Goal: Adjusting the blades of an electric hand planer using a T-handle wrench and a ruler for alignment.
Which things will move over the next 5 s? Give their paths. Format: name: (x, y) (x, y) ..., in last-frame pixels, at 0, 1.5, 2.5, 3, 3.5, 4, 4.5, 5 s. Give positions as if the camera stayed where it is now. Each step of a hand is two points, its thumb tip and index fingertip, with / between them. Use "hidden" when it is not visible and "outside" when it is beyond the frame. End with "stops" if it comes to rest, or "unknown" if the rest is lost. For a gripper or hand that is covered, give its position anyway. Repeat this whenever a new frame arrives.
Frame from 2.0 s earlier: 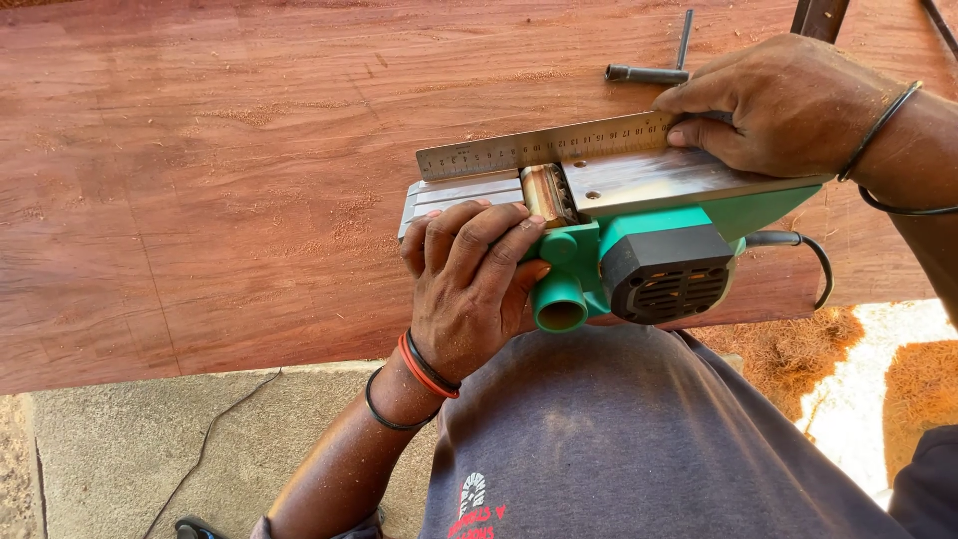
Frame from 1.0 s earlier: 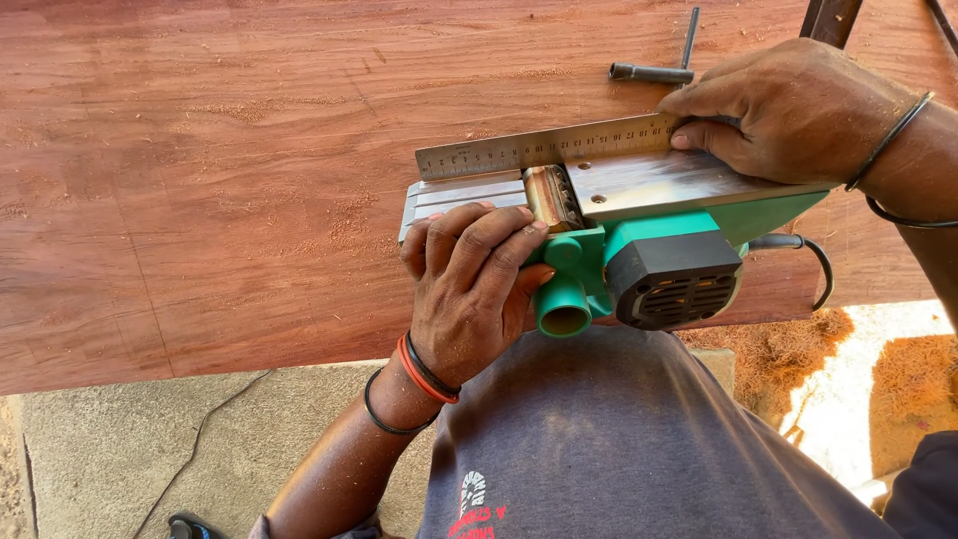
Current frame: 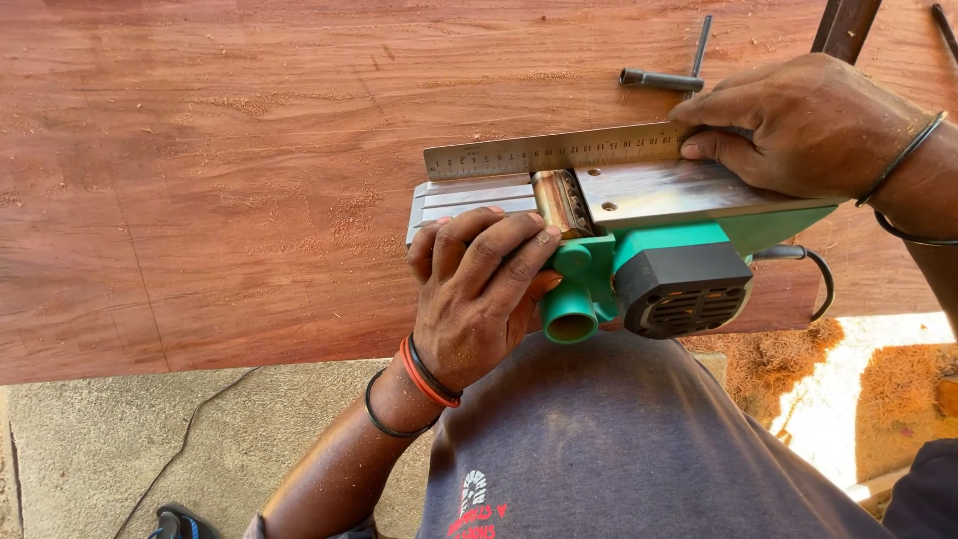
green electric hand planer: (614, 231) (646, 228) (615, 226) (605, 221) (605, 222) (602, 221) (598, 219) (595, 226)
T-handle socket wrench: (680, 81) (680, 81) (602, 168) (595, 174) (590, 167) (614, 165) (631, 149) (635, 174)
steel try square ruler with black handle: (620, 144) outside (720, 7) stops
left hand: (555, 278)/(555, 232) (584, 290)/(614, 224) (567, 281)/(572, 264) (566, 286)/(573, 257) (567, 290)/(576, 257) (565, 295)/(575, 259) (564, 290)/(570, 258) (557, 302)/(569, 267)
right hand: (694, 155)/(678, 121) (742, 33)/outside (618, 145)/(602, 117) (608, 161)/(589, 146) (572, 155)/(580, 139) (607, 159)/(602, 157) (648, 175)/(579, 170) (637, 191)/(581, 185)

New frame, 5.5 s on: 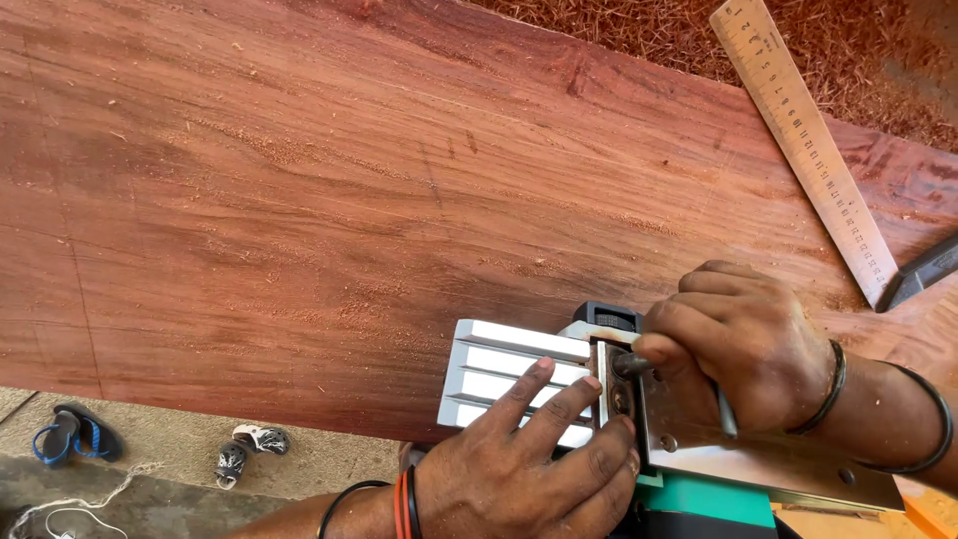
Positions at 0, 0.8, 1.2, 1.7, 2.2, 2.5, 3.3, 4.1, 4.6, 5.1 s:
T-handle socket wrench: (696, 374) (703, 377) (692, 372) (746, 466) (718, 481) (721, 476) (717, 475) (714, 476) (719, 474) (731, 380)
left hand: (606, 498)/(623, 468) (603, 495)/(617, 462) (602, 491)/(619, 457) (576, 514)/(631, 391) (547, 496)/(627, 384) (568, 497)/(623, 383) (587, 498)/(615, 384) (586, 495)/(617, 386) (592, 506)/(623, 389) (595, 505)/(618, 374)
right hand: (641, 355)/(655, 352) (696, 431)/(645, 360) (681, 433)/(643, 358) outside/(682, 435) outside/(645, 444) outside/(640, 440) outside/(647, 443) outside/(640, 435) outside/(646, 437) (752, 464)/(677, 355)

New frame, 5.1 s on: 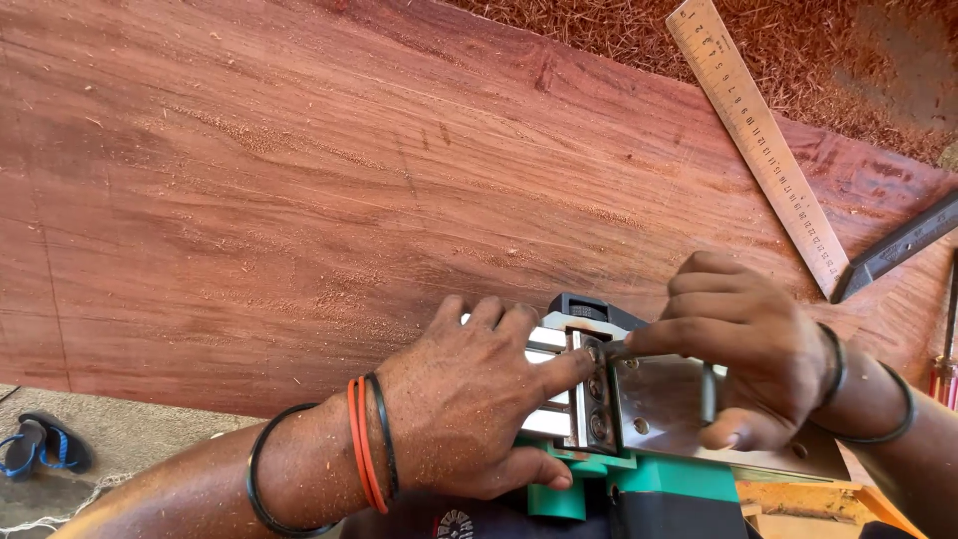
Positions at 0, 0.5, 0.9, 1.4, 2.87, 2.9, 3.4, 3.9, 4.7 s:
green electric hand planer: (629, 416) (624, 411) (620, 411) (619, 405) (618, 397) (618, 396) (616, 393) (621, 396) (630, 400)
T-handle socket wrench: (692, 365) (674, 361) (673, 357) (661, 349) (629, 333) (629, 333) (628, 330) (632, 330) (706, 422)
left hand: (563, 491)/(586, 363) (564, 489)/(579, 363) (556, 488)/(580, 366) (559, 489)/(580, 363) (555, 470)/(561, 362) (554, 469)/(561, 362) (548, 467)/(560, 363) (558, 471)/(573, 360) (573, 477)/(585, 352)
right hand: (710, 442)/(641, 345) (698, 440)/(619, 347) (700, 429)/(616, 347) (680, 399)/(615, 346) (645, 353)/(618, 325) (643, 352)/(618, 325) (639, 351)/(616, 324) (631, 357)/(615, 317) (752, 477)/(646, 396)

